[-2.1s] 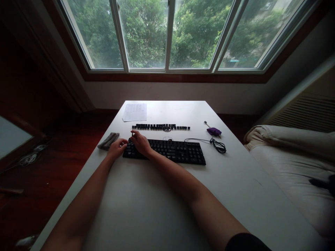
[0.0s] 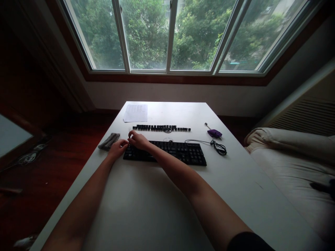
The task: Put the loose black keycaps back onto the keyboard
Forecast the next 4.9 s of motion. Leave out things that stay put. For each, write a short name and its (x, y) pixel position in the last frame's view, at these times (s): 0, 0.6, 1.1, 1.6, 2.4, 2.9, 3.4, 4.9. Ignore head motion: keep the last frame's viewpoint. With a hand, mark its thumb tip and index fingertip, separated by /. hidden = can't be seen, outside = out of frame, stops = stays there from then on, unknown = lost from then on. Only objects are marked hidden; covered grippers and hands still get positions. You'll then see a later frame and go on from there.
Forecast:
keycap puller: (131, 136) (126, 141) (129, 141) (132, 138) (138, 138) (141, 136) stops
black keycap: hidden hidden hidden hidden (135, 141) (132, 137) (132, 131) (132, 130)
left hand: (128, 145)/(129, 144) (128, 145)/(127, 144) (128, 145)/(128, 144) (129, 144)/(130, 144) (134, 144)/(134, 141) (131, 138)/(131, 136) (130, 132)/(131, 130) (131, 131)/(132, 128)
right hand: (129, 140)/(129, 137) (126, 146)/(125, 142) (128, 145)/(128, 139) (130, 141)/(131, 137) (137, 139)/(137, 136) (142, 137)/(141, 134) stops

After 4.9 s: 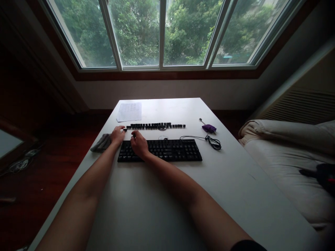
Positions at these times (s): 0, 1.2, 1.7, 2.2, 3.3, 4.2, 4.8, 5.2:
keycap puller: (134, 136) (134, 131) (134, 130) (132, 132) (133, 135) (127, 140) (131, 139) (133, 137)
left hand: (124, 131)/(125, 128) (123, 140)/(125, 138) (124, 140)/(125, 139) (126, 139)/(128, 137) (124, 141)/(126, 140) (125, 141)/(126, 140) stops
right hand: (133, 137)/(131, 134) (135, 134)/(134, 130) (135, 133)/(135, 129) (134, 130)/(134, 129) (131, 135)/(131, 133) (126, 142)/(126, 141) (131, 139)/(130, 141) (134, 135)/(133, 138)

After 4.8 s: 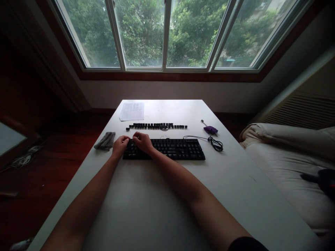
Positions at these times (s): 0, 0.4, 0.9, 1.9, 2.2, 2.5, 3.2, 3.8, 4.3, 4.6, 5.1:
black keycap: hidden (133, 139) (134, 139) (125, 134) (127, 131) (130, 129) stops
left hand: (128, 139)/(130, 139) (130, 140)/(132, 138) (133, 141)/(134, 138) (127, 135)/(127, 131) (128, 132)/(129, 128) (131, 131)/(133, 127) stops

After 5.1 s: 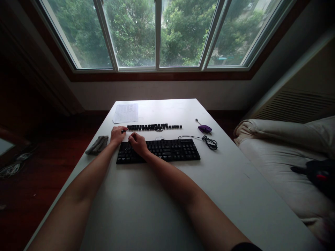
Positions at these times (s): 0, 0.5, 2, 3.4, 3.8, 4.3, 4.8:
keycap puller: (131, 137) (130, 137) (123, 137) (130, 142) (130, 140) (131, 139) (133, 140)
left hand: (125, 132)/(127, 130) (123, 132)/(125, 131) (123, 143)/(123, 141) (128, 148)/(129, 146) stops
right hand: (130, 136)/(130, 140) (130, 135)/(129, 137) (126, 142)/(124, 140) (132, 145)/(131, 145) (130, 141)/(129, 138) (130, 139)/(129, 139) (134, 139)/(132, 139)

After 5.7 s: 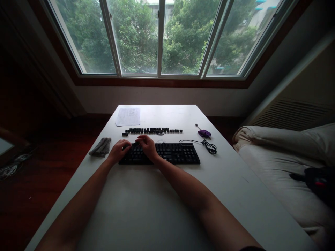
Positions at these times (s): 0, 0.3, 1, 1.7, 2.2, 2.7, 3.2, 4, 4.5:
black keycap: (133, 144) (134, 144) (132, 143) (127, 142) (126, 139) (128, 133) stops
left hand: (130, 147)/(132, 147) (130, 147)/(132, 146) (130, 145)/(131, 144) (126, 143)/(129, 141) (126, 142)/(127, 137) (129, 135)/(130, 132) stops
right hand: (139, 140)/(138, 138) (141, 139)/(140, 138) (136, 142)/(135, 143) (137, 142)/(137, 144) (135, 145)/(135, 146) stops

